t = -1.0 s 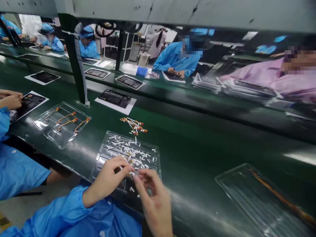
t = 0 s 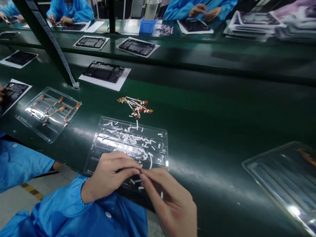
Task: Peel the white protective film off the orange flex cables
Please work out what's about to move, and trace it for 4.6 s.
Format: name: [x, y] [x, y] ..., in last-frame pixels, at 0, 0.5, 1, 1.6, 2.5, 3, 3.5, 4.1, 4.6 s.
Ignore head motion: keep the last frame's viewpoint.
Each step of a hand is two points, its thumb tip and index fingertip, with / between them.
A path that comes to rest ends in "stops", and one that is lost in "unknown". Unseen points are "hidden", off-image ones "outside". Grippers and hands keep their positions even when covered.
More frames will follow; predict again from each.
orange flex cable: [140, 170] [138, 163] [133, 165] stops
left hand: [139, 169]/[143, 168] [134, 164]/[137, 161] [129, 160]/[133, 160] [128, 162]/[134, 163] [125, 160]/[129, 161] [124, 159]/[126, 161] [126, 161]/[128, 163] [126, 162]/[130, 158] [129, 165]/[133, 160]
right hand: [143, 176]/[137, 171] [139, 169]/[135, 163] [135, 169]/[130, 161] [134, 172]/[128, 165] [132, 169]/[126, 164] [136, 167]/[133, 168] [132, 170]/[127, 167] [133, 167]/[129, 169] [134, 165]/[129, 162]

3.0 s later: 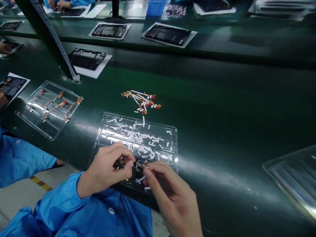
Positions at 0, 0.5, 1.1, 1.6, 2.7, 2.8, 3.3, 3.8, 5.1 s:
orange flex cable: [142, 167] [139, 168] [140, 165] [140, 167] [136, 164] [136, 164] [139, 165] [136, 166] [135, 169]
left hand: [130, 161]/[133, 163] [133, 163]/[135, 165] [133, 164]/[137, 160] [136, 167]/[141, 163] [130, 159]/[133, 158] [130, 158]/[133, 158] [127, 154]/[130, 154] [131, 160]/[134, 159] [128, 154]/[129, 155]
right hand: [145, 170]/[141, 171] [140, 173]/[134, 170] [140, 170]/[136, 171] [142, 168]/[136, 164] [138, 165]/[131, 159] [137, 165]/[131, 160] [140, 164]/[134, 160] [137, 165]/[131, 159] [139, 188]/[135, 183]

